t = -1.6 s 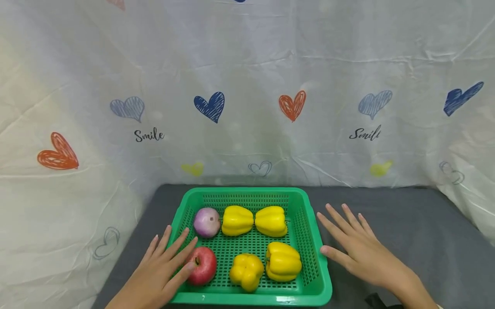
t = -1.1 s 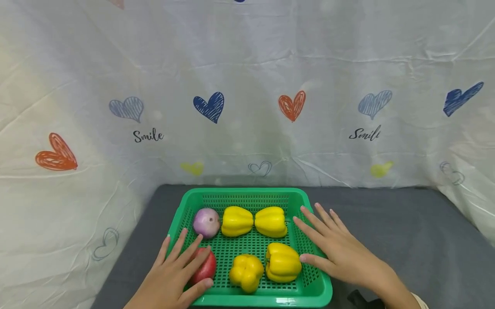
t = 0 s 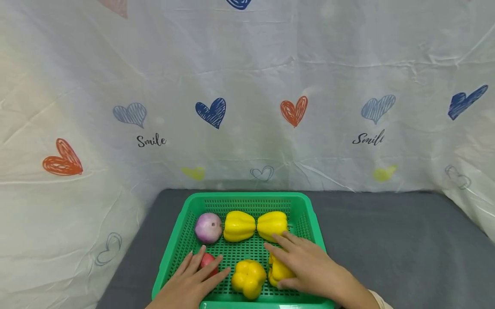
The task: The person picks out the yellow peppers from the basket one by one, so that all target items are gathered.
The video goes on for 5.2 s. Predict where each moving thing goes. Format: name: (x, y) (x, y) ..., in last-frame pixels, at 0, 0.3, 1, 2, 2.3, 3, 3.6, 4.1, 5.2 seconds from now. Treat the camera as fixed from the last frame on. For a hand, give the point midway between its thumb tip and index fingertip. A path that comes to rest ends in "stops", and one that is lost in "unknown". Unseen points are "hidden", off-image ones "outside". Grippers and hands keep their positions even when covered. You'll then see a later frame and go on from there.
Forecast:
right hand: (269, 265) (269, 270) (269, 273) (270, 276) (271, 277) (276, 282) (277, 279) (272, 274) (273, 272)

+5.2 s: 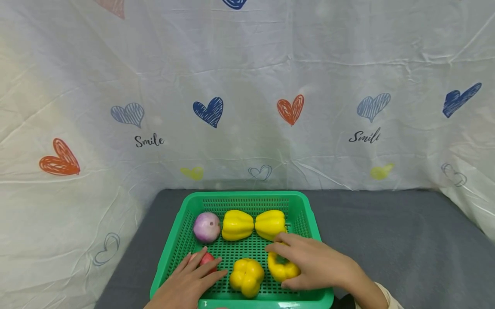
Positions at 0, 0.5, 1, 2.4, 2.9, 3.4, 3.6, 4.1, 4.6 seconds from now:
yellow bell pepper: (285, 263) (291, 256) (297, 246) (317, 221) (331, 213) (331, 215) (329, 218) stops
right hand: (271, 270) (276, 263) (282, 252) (305, 221) (319, 213) (319, 216) (318, 218) stops

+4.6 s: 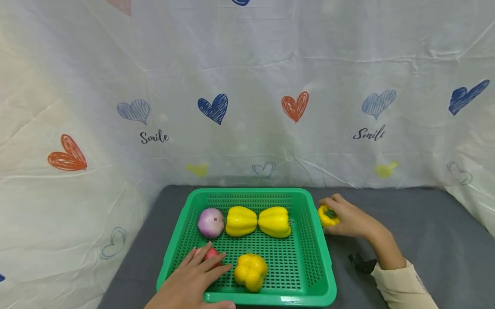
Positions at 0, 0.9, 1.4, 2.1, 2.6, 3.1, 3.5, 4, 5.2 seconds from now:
yellow bell pepper: (251, 271) (251, 271) (251, 271) (251, 271) (251, 273) (259, 273) (277, 267) (285, 266) (285, 264)
right hand: (320, 218) (322, 217) (286, 244) (259, 264) (255, 269) (255, 277) (267, 278) (272, 269) (276, 270)

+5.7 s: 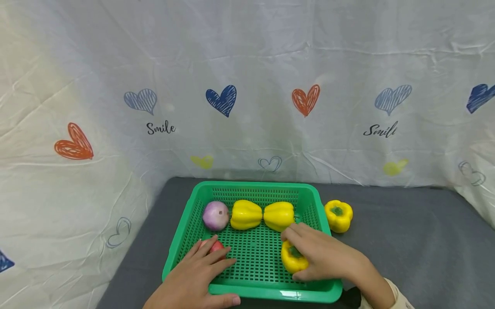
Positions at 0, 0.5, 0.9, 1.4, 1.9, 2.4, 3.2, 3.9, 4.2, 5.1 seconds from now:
yellow bell pepper: (297, 256) (299, 253) (303, 248) (311, 240) (323, 233) (345, 221) (373, 212) (376, 222) (375, 224) (366, 226)
right hand: (286, 262) (288, 259) (293, 254) (300, 243) (314, 236) (333, 224) (358, 210) (362, 218) (362, 221) (358, 223)

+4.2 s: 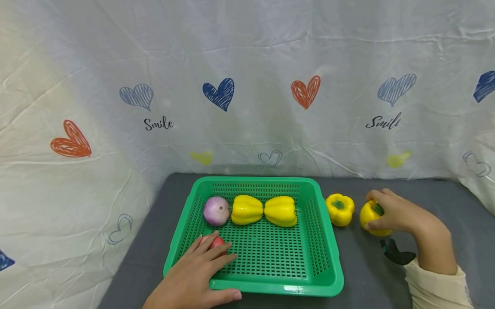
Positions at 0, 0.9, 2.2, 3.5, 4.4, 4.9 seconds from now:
yellow bell pepper: (281, 211) (281, 211) (281, 211) (285, 230) (302, 232) (317, 228)
right hand: (364, 215) (360, 218) (286, 219) (280, 231) (293, 230) (310, 226)

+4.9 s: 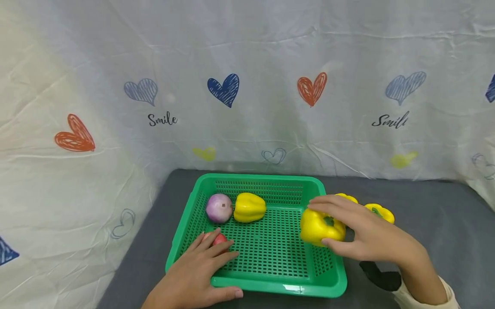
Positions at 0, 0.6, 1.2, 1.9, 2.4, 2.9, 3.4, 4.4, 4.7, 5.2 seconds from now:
yellow bell pepper: (322, 227) (356, 217) (356, 234) (350, 234) (349, 232) (347, 235) (347, 235) (347, 235) hidden hidden
right hand: (315, 225) (353, 218) (347, 234) (337, 235) (336, 233) (335, 234) (326, 215) (256, 207) (246, 205) (239, 210)

